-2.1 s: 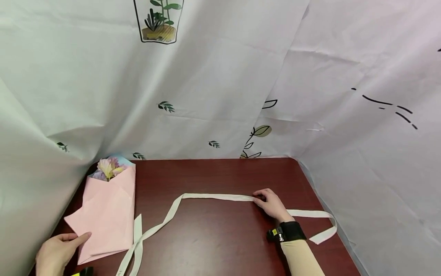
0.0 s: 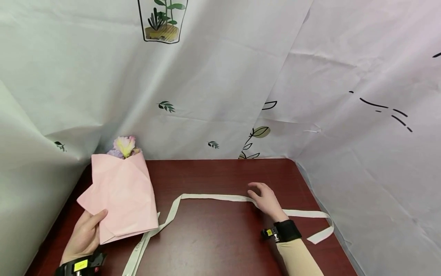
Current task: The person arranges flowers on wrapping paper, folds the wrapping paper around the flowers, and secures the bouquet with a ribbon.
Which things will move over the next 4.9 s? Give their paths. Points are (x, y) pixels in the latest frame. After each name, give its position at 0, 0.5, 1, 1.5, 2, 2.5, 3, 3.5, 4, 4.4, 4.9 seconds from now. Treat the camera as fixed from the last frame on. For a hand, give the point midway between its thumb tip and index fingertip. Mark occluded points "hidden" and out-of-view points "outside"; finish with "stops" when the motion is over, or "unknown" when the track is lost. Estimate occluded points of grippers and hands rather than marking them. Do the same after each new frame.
flower bouquet wrapped in pink paper: (124, 192) (174, 185) (199, 188) (211, 187) (218, 184) (221, 182) (221, 182) (223, 180) (224, 179) (226, 176) (228, 174)
left hand: (105, 205) (154, 199) (179, 197) (192, 197) (197, 206) (199, 187) (199, 178) (191, 178) (189, 177) (193, 179) (200, 183)
right hand: (249, 190) (198, 193) (207, 196) (216, 196) (221, 191) (223, 190) (221, 192) (226, 190) stops

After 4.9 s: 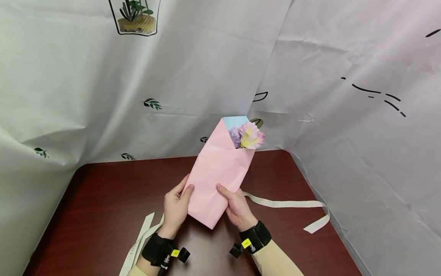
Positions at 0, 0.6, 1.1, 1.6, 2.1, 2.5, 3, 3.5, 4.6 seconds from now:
flower bouquet wrapped in pink paper: (220, 171) (217, 172) (208, 183) (213, 191) (215, 201) (214, 201) (214, 203) stops
long cream ribbon: (245, 194) (245, 194) (245, 194) (245, 194) (245, 194) (245, 194) (245, 194) (245, 194) (181, 197)
left hand: (191, 182) (191, 189) (193, 184) (198, 190) (198, 201) (192, 200) (193, 199) (204, 205) (196, 205)
right hand: (219, 184) (217, 188) (212, 195) (218, 201) (221, 208) (222, 206) (229, 200) (228, 200) (232, 199)

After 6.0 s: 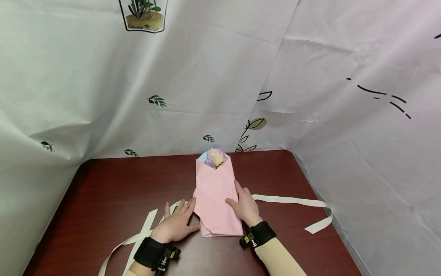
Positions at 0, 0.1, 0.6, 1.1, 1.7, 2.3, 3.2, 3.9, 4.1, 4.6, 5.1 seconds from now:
long cream ribbon: (177, 204) (175, 207) (186, 200) (186, 200) (186, 200) (186, 200) (186, 200) (194, 194) (193, 195) (190, 198) (176, 202)
left hand: (198, 213) (199, 212) (200, 205) (199, 207) (199, 195) (201, 202) (197, 199) (177, 199) (170, 205) (168, 195) (186, 176)
right hand: (231, 191) (231, 191) (234, 192) (230, 196) (229, 194) (233, 194) (230, 197) (257, 198) (258, 202) (255, 195) (250, 173)

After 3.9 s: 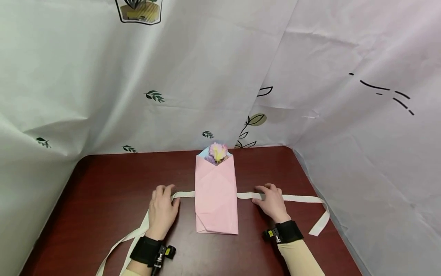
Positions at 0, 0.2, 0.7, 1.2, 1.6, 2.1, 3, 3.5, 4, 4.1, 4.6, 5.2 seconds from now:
long cream ribbon: (191, 194) (190, 195) (186, 199) (164, 212) (208, 188) (209, 182) (213, 192) (209, 202) (204, 205) (204, 204) (214, 199) (218, 182)
left hand: (176, 196) (169, 202) (167, 192) (184, 173) (226, 170) (221, 164) (211, 161) (179, 139) (197, 166) (202, 175) (198, 190) (202, 180)
right hand: (256, 195) (258, 200) (255, 192) (249, 171) (227, 157) (220, 180) (221, 175) (224, 179) (223, 175) (223, 174) stops

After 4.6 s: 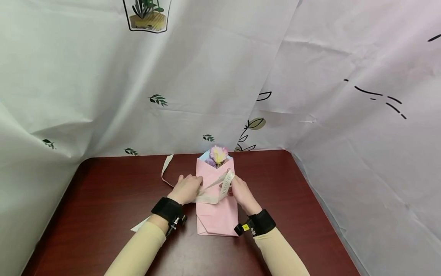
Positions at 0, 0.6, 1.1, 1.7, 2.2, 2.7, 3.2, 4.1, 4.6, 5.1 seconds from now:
long cream ribbon: (222, 193) (222, 178) (224, 181) (223, 184) (220, 183) (222, 181) (221, 182) (219, 187) (221, 185) (219, 194)
left hand: (199, 191) (203, 182) (221, 180) (215, 183) (215, 182) (218, 173) (215, 173) (211, 181) (209, 189) (200, 193)
right hand: (226, 177) (226, 174) (230, 175) (253, 143) (244, 148) (222, 199) (212, 199) (218, 200) (241, 190) (255, 195)

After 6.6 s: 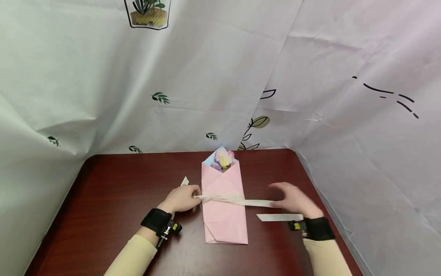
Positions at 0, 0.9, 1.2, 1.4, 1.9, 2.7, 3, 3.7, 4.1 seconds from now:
flower bouquet wrapped in pink paper: (224, 196) (224, 196) (223, 199) (220, 200) (220, 199) (216, 195) (215, 192) (204, 193) (204, 193)
long cream ribbon: (226, 199) (227, 201) (225, 203) (222, 203) (223, 202) (217, 200) (215, 196) (202, 195) (203, 195)
left hand: (200, 200) (215, 197) (209, 202) (201, 205) (188, 211) (171, 204) (168, 196) (163, 181) (175, 190)
right hand: (272, 197) (242, 203) (242, 206) (249, 205) (265, 202) (275, 200) (277, 203) (255, 210) (233, 207)

